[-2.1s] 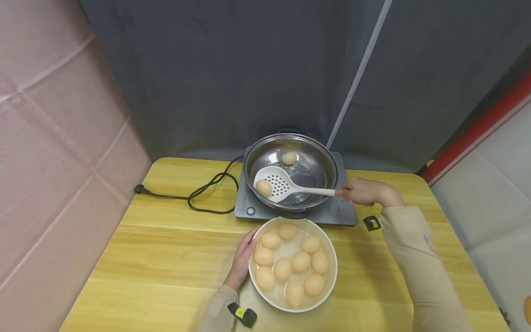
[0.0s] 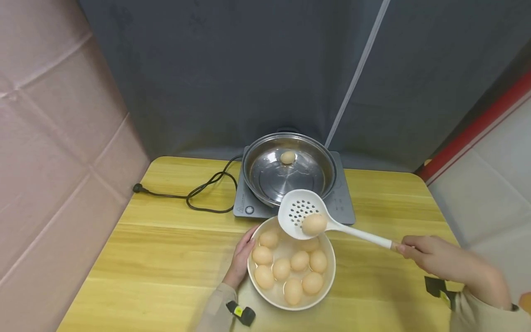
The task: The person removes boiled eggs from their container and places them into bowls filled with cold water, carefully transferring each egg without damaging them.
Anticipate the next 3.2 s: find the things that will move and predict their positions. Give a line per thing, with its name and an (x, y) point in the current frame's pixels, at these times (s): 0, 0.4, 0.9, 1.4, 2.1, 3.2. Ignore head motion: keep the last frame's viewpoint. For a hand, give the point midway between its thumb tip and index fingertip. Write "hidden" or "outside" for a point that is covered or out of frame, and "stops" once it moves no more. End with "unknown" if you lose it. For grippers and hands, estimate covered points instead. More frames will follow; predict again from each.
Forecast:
white slotted spoon: (334, 225) (329, 242) (323, 253) (320, 247) (324, 236) (312, 141)
brown boiled egg: (314, 223) (299, 241) (297, 253) (283, 253) (282, 262) (282, 262)
right hand: (405, 256) (402, 275) (391, 281) (382, 274) (391, 259) (358, 153)

